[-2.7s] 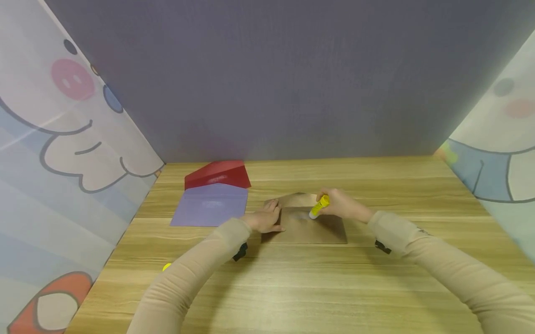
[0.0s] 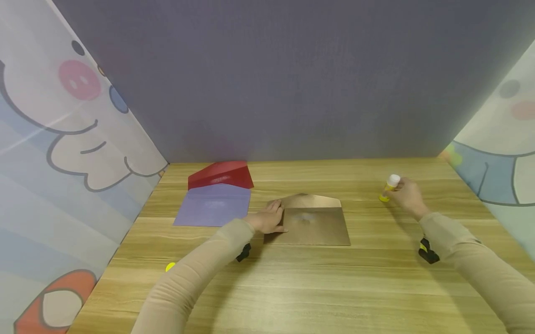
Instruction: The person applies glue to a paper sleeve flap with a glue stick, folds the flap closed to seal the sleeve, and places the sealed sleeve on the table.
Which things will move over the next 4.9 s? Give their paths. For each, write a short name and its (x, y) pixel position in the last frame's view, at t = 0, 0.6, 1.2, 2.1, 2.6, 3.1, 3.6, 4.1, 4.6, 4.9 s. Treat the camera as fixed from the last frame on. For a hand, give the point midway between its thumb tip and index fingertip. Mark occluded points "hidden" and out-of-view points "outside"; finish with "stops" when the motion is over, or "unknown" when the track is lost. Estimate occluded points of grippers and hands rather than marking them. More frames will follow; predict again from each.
right hand: (395, 189) (394, 190) (405, 183) (338, 211) (334, 214) (334, 220) (335, 223) (333, 225) (327, 223) (312, 223)

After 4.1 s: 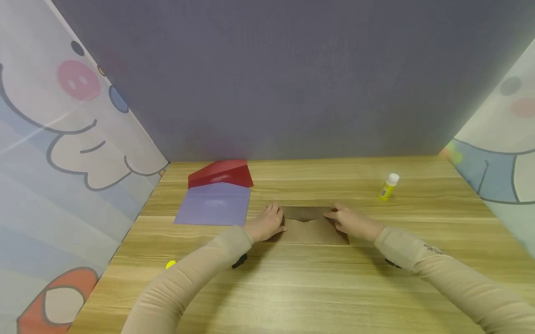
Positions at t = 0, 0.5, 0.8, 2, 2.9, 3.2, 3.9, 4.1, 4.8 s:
brown paper envelope: (306, 225) (305, 226) (304, 226) (303, 225) (301, 225) (295, 227) (300, 226) stops
right hand: (332, 223) (326, 222) (311, 222) (310, 231) (304, 230) (294, 230) unknown

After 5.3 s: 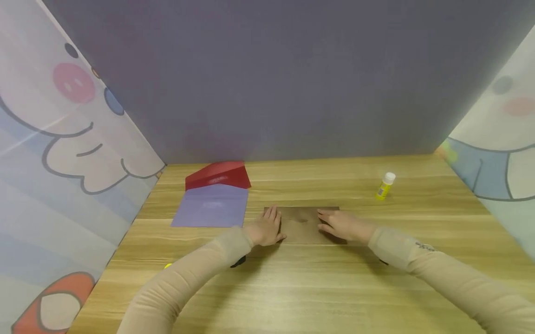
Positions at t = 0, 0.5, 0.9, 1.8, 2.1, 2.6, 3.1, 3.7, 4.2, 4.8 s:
brown paper envelope: (302, 225) (303, 224) (303, 224) (304, 201) (303, 193) (301, 185) (299, 179) (299, 176) stops
left hand: (283, 228) (277, 241) (278, 242) (283, 214) (284, 206) (282, 198) (281, 191) (281, 190) (280, 189) (247, 193)
right hand: (321, 227) (328, 241) (332, 244) (331, 215) (329, 207) (325, 197) (322, 191) (322, 187) (322, 185) (290, 192)

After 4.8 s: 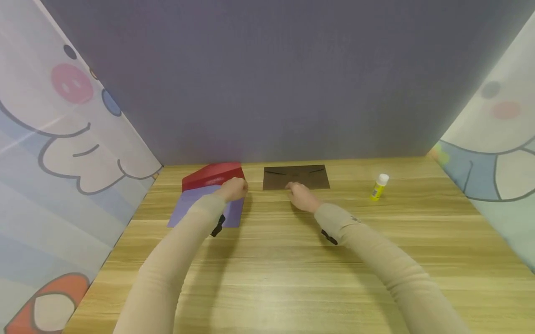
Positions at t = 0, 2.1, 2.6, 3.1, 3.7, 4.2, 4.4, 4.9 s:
lavender paper envelope: (201, 204) (209, 209) (211, 205) (237, 197) (268, 196) (290, 204) (296, 209) (302, 217)
right hand: (286, 192) (242, 206) (245, 205) (267, 199) (305, 199) (330, 207) (335, 212) (340, 220)

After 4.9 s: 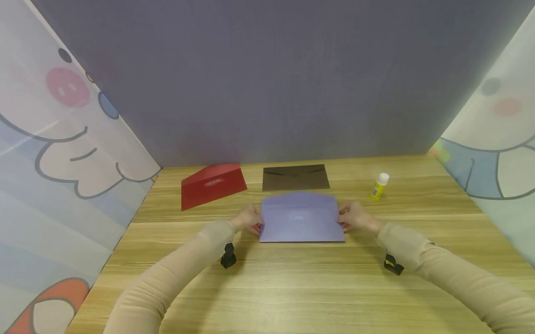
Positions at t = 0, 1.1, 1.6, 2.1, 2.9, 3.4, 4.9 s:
yellow glue stick: (380, 186) (380, 186) (380, 186) (380, 186) (380, 186) (380, 187) (364, 179)
left hand: (262, 228) (260, 230) (264, 228) (277, 228) stops
right hand: (340, 221) (339, 222) (338, 220) (358, 210) (387, 192) (384, 188) (369, 180)

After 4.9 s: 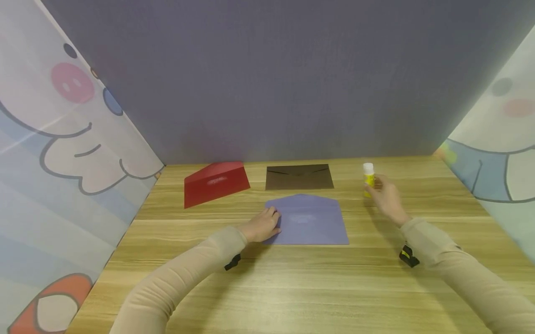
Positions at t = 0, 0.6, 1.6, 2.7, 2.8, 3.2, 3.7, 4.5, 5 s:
yellow glue stick: (369, 180) (342, 185) (304, 199) (294, 206) (295, 206) (306, 205) (314, 205) (303, 205) (289, 206)
right hand: (374, 181) (349, 187) (304, 198) (292, 206) (294, 206) (305, 206) (314, 207) (302, 207) (288, 208)

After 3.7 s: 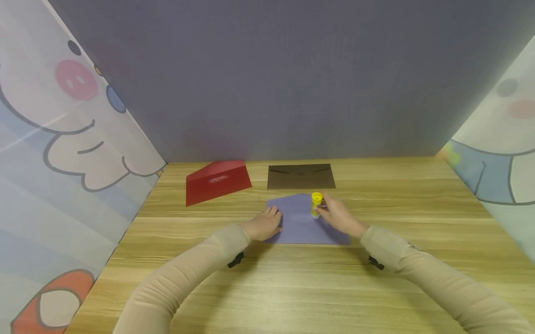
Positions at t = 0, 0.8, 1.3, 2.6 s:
yellow glue stick: (316, 205) (304, 205) (290, 205) (323, 206)
right hand: (316, 207) (304, 206) (289, 207) (323, 208)

